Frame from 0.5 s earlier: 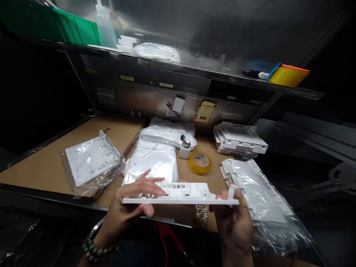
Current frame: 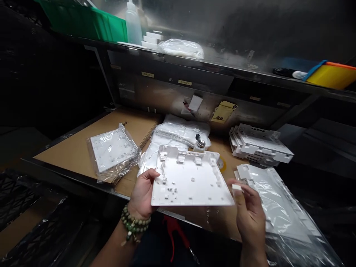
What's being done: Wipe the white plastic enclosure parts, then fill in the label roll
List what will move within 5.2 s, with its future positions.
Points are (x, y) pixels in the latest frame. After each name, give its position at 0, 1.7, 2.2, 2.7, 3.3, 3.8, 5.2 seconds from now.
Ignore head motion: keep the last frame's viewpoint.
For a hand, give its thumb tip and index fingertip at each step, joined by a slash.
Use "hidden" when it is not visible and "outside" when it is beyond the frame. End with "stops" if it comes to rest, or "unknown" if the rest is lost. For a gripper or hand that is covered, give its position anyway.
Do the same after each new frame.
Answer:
white plastic enclosure cover: (190, 179) hidden hidden hidden (192, 192) (184, 194) (218, 208)
small white wipe: (236, 188) (227, 191) (233, 169) (237, 170) (249, 164) (229, 167) (215, 162)
right hand: (236, 191)/(234, 188) (226, 193)/(222, 185) (233, 173)/(232, 167) (231, 170)/(229, 166) (245, 167)/(246, 162) (227, 170)/(226, 163) (246, 203)/(231, 199)

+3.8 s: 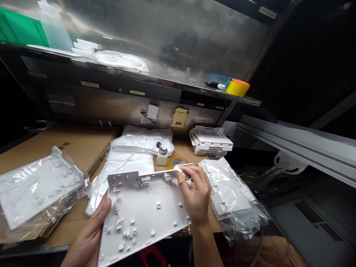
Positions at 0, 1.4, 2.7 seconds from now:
white plastic enclosure cover: (146, 211) (185, 210) (162, 208)
left hand: (112, 197)/(123, 184) (127, 202)/(129, 197) (133, 186)/(130, 184)
right hand: (179, 173)/(178, 167) (204, 196)/(195, 196) (180, 218)/(180, 207)

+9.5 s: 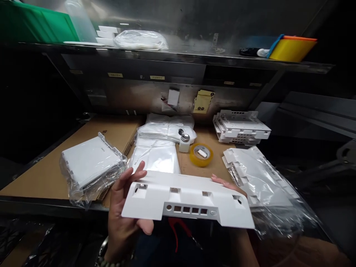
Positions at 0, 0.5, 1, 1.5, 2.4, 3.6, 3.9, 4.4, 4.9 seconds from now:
white plastic enclosure cover: (186, 199) (190, 202) (178, 191) (175, 190) (173, 192) (159, 193) (164, 193) (150, 176) (152, 176)
left hand: (152, 228)/(131, 169) (146, 192)/(134, 167) (130, 191)/(144, 189) (104, 196)/(139, 184) (112, 197)/(141, 182) unknown

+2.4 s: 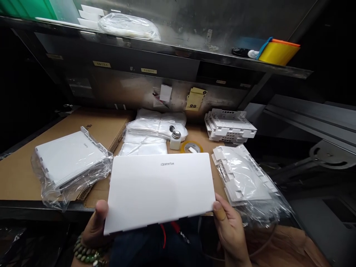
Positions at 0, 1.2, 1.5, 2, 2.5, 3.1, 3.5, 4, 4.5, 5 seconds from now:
white plastic enclosure cover: (160, 189) (146, 191) (151, 191) (136, 173) (139, 174) (142, 173) stops
small white wipe: (192, 150) (192, 150) (192, 150) (190, 149) (188, 148) (176, 132) (163, 144) (134, 182) (155, 159) (166, 146)
right hand: (212, 202)/(205, 190) (194, 190)/(187, 182) (191, 191)/(184, 184) (189, 144)/(192, 144) (186, 144)/(189, 143) (177, 133)/(175, 133) (162, 145)/(162, 145) (143, 178)/(137, 176) (155, 162)/(152, 162) (168, 148)/(166, 149)

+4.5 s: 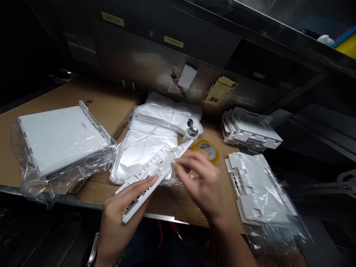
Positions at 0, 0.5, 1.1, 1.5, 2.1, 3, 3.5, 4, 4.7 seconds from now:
white plastic enclosure cover: (157, 177) (153, 176) (147, 171) (169, 178) (166, 181) hidden hidden hidden (178, 223)
small white wipe: (174, 162) (188, 146) (190, 164) (212, 203) (143, 261) (219, 192) (231, 176) (226, 169) (181, 169)
left hand: (149, 194)/(157, 181) (147, 195)/(152, 181) (123, 181)/(114, 156) (135, 168)/(159, 161) (157, 173)/(143, 135) unknown
right hand: (175, 167)/(171, 166) (190, 149)/(186, 150) (193, 167)/(186, 166) (213, 202)/(207, 198) (156, 262)/(144, 265) (223, 199)/(220, 195) (237, 182)/(234, 176) (230, 173)/(225, 168) (197, 173)/(189, 164)

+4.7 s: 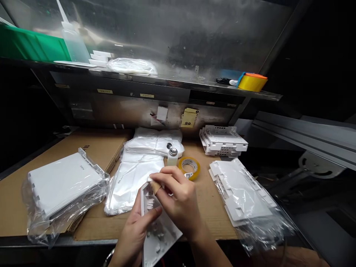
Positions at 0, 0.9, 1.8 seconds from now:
white plastic enclosure cover: (159, 226) (151, 212) (205, 201)
left hand: (167, 208)/(148, 180) (120, 189)/(142, 184) (141, 191)/(139, 189)
right hand: (159, 180)/(154, 175) (189, 185)/(178, 190) (229, 202)/(222, 196)

